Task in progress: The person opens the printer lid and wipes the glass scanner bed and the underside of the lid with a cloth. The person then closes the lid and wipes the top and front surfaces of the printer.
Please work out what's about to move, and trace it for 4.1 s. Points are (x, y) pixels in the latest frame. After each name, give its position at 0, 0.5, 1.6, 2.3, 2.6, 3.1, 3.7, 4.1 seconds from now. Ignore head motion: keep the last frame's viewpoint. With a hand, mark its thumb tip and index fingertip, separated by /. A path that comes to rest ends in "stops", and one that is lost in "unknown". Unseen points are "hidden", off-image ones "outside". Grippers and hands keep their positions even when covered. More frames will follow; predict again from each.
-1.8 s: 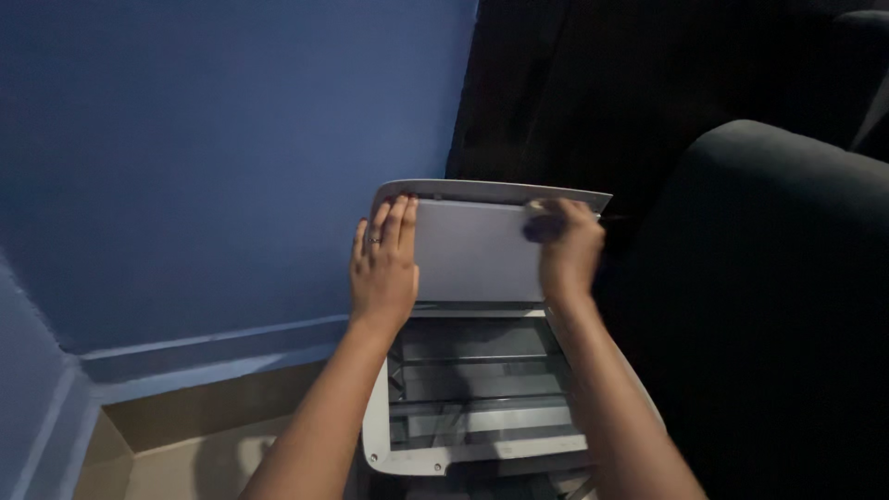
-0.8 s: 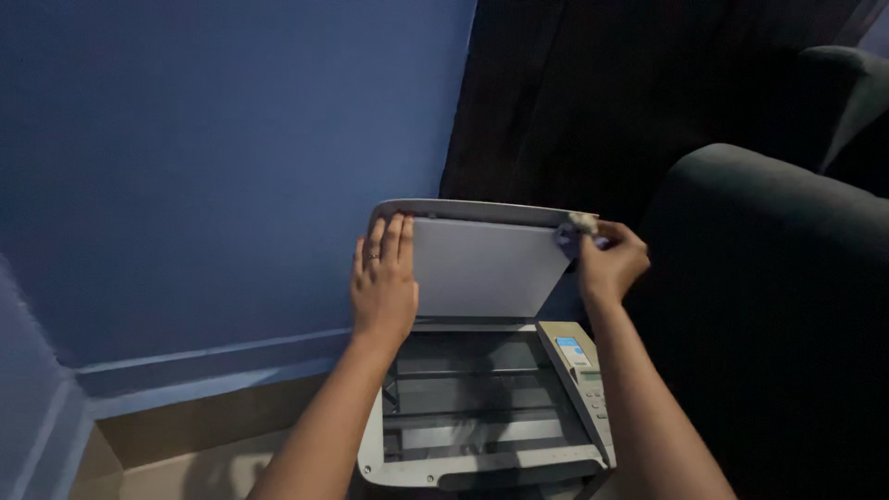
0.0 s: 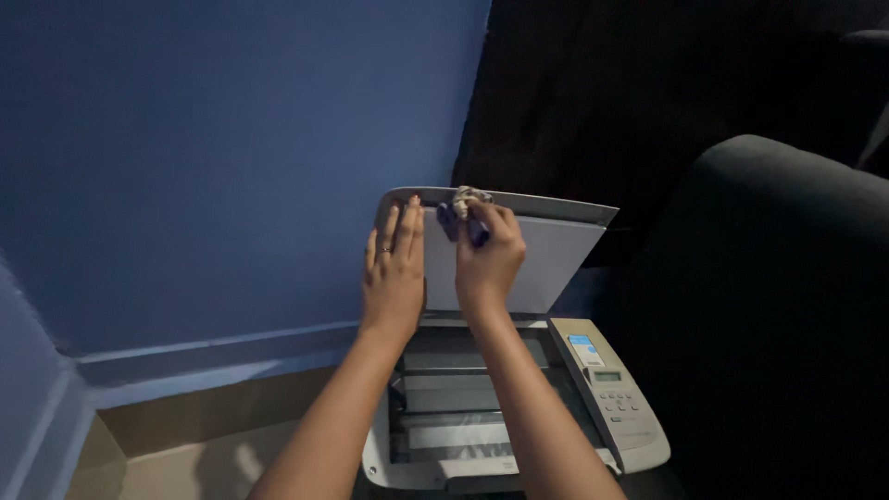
purple and cream cloth: (463, 212) (588, 218) (454, 209) (393, 225) (382, 253) (380, 289) (395, 224) (418, 208)
printer scanner lid: (490, 254) (490, 253) (497, 251) (488, 240) (490, 240) (492, 238) stops
left hand: (407, 258)/(419, 204) (399, 263)/(417, 206) (390, 254)/(394, 181) (380, 204)/(385, 186) (376, 224)/(377, 213) (377, 234)/(376, 223) (373, 234)/(376, 222) (393, 207)/(412, 160)
right hand: (461, 220)/(469, 199) (594, 227)/(603, 211) (457, 216)/(461, 191) (392, 242)/(381, 226) (392, 272)/(380, 261) (387, 295)/(378, 290) (418, 252)/(404, 225) (429, 223)/(422, 200)

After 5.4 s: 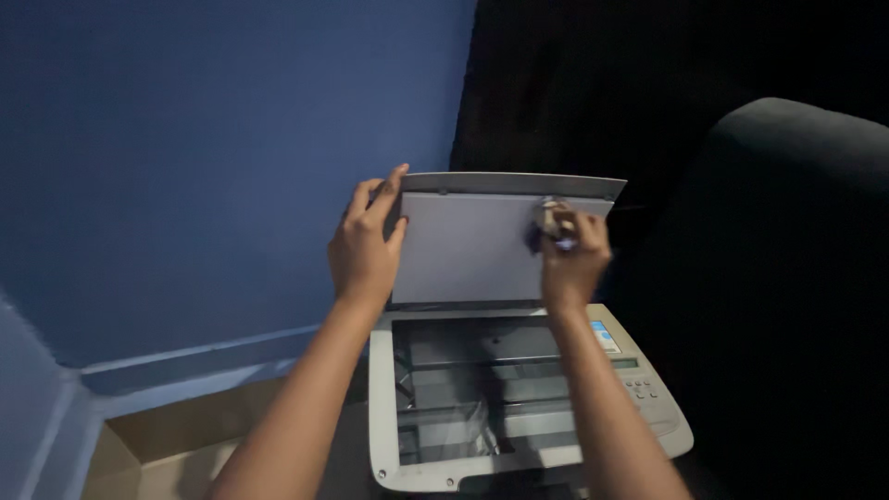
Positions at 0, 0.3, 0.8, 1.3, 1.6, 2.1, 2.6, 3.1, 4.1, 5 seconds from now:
purple and cream cloth: (550, 224) (603, 223) (530, 225) (419, 223) (495, 219) (597, 215) (470, 221) (423, 224) (440, 240) (407, 264)
left hand: (402, 225)/(403, 167) (401, 225)/(402, 168) (404, 223)/(408, 163) (399, 222)/(406, 160) (402, 221)/(405, 160) (400, 222)/(403, 162) (385, 209)/(404, 166) (375, 223)/(397, 161) (384, 237)/(397, 160) (367, 231)/(398, 161)
right hand: (545, 234)/(556, 211) (605, 232)/(621, 209) (525, 239)/(542, 211) (425, 242)/(422, 207) (509, 233)/(504, 209) (600, 232)/(607, 200) (481, 233)/(480, 204) (429, 242)/(409, 220) (448, 248)/(436, 250) (427, 291)/(415, 283)

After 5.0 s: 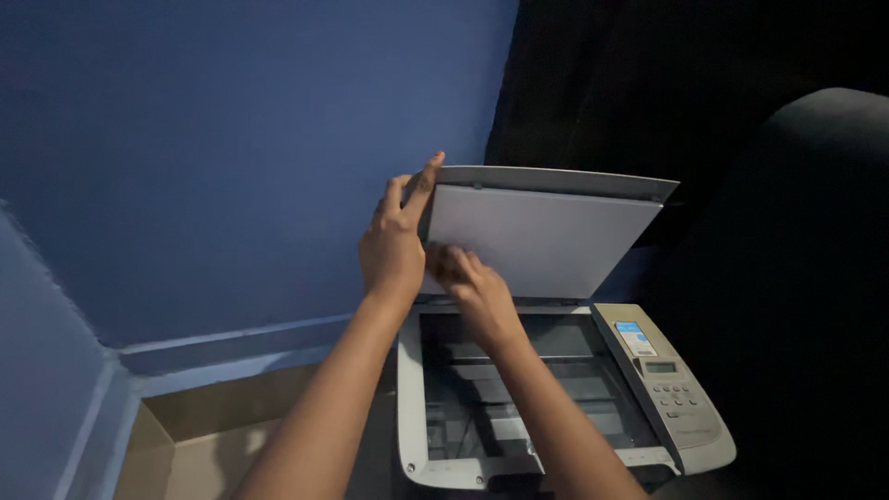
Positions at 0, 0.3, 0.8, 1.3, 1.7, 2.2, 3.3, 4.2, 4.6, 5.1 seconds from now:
purple and cream cloth: (439, 260) (444, 291) (508, 198) (540, 223) (631, 235) (473, 246) (477, 264) (640, 229) (618, 266) (588, 301)
left hand: (402, 225)/(437, 155) (415, 237)/(436, 153) (437, 240)/(436, 153) (444, 236)/(438, 157) stops
right hand: (459, 288)/(447, 279) (465, 303)/(451, 291) (523, 213)/(507, 180) (548, 243)/(550, 211) (626, 243)/(638, 233) (479, 265)/(482, 250) (484, 279)/(492, 257) (638, 238)/(658, 218) (624, 266)/(632, 251) (593, 299)/(609, 292)

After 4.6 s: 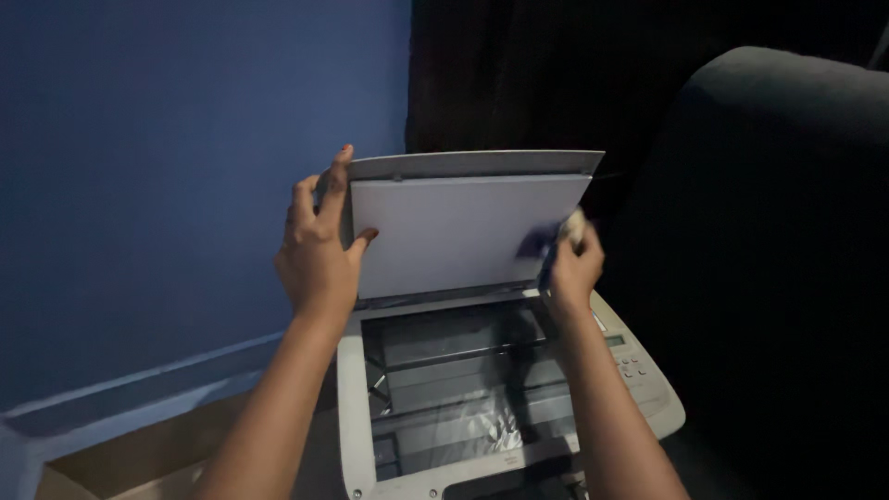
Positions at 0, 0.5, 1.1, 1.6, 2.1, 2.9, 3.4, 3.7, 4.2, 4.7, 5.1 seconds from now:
purple and cream cloth: (556, 239) (531, 276) (489, 279) (533, 238) (521, 236) (469, 247) (416, 221) (422, 283) (377, 232) (411, 282) (362, 308)
left hand: (368, 237)/(348, 151) (368, 241)/(346, 152) (364, 240)/(341, 155) (363, 240)/(340, 154) (363, 240)/(341, 153) (365, 244)/(342, 154) (362, 243)/(341, 151) (363, 244)/(343, 154) (343, 220)/(339, 147) stops
right hand: (562, 238)/(568, 222) (536, 273)/(551, 264) (497, 283)/(517, 280) (536, 240)/(560, 226) (519, 243)/(536, 230) (464, 260)/(488, 243) (409, 252)/(436, 213) (414, 284)/(437, 270) (391, 260)/(361, 237) (406, 311)/(382, 298) (373, 324)/(348, 308)

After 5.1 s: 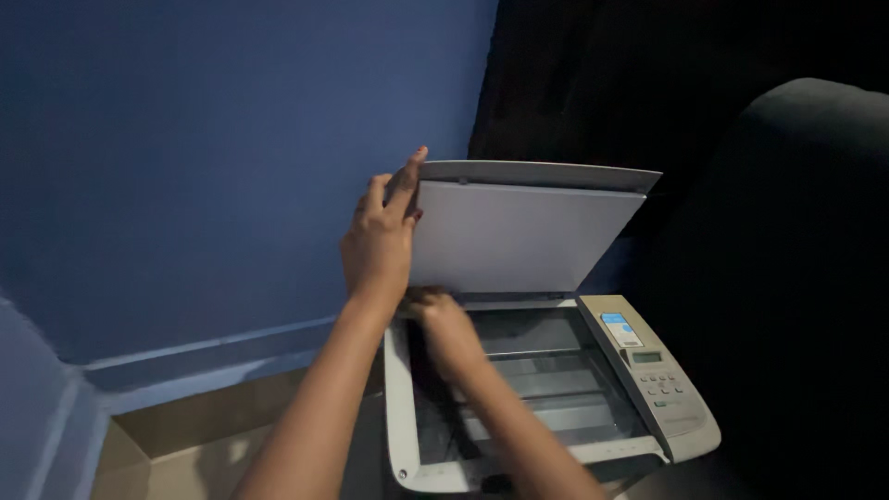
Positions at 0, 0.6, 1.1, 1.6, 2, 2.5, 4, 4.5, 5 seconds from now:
purple and cream cloth: (417, 300) (447, 302) (523, 300) (559, 300) (518, 298) (460, 313) (618, 434) (605, 498) outside
printer scanner lid: (517, 229) (515, 232) (517, 232) (517, 231) (516, 232) (512, 235) (535, 325) (513, 378) (506, 416)
left hand: (413, 216)/(421, 150) (414, 220)/(421, 154) (418, 219)/(423, 153) (417, 214)/(426, 149) (417, 218)/(424, 152) (413, 223)/(422, 155) (375, 349)/(426, 325) (373, 424)/(392, 392) (367, 468)/(397, 443)
right hand: (425, 316)/(403, 298) (460, 320)/(441, 306) (527, 319)/(520, 309) (554, 323)/(547, 309) (497, 317)/(495, 309) (474, 351)/(448, 319) (615, 452)/(616, 435) outside outside

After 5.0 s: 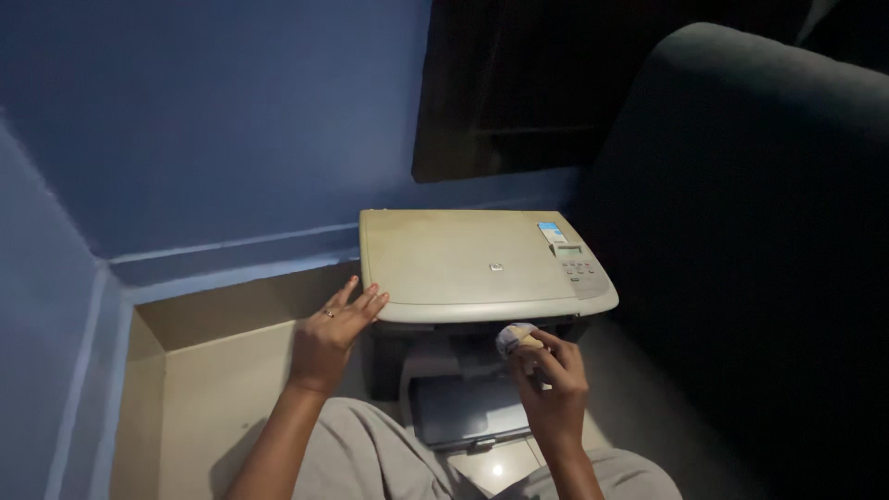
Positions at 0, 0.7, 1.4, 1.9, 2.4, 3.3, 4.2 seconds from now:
purple and cream cloth: (518, 342) (516, 352) (578, 363) (590, 374) (585, 348) (574, 351) (564, 356)
left hand: (363, 313)/(385, 292) (355, 323)/(386, 304) (370, 331)/(385, 305) (534, 348)/(556, 304) (562, 340)/(584, 298) (555, 334)/(583, 296) (554, 325)/(585, 293)
right hand: (513, 362)/(518, 349) (518, 367)/(527, 357) (573, 370)/(591, 354) (605, 370)/(613, 366) (591, 340)/(602, 334) (575, 355)/(587, 345) (562, 365)/(573, 358)

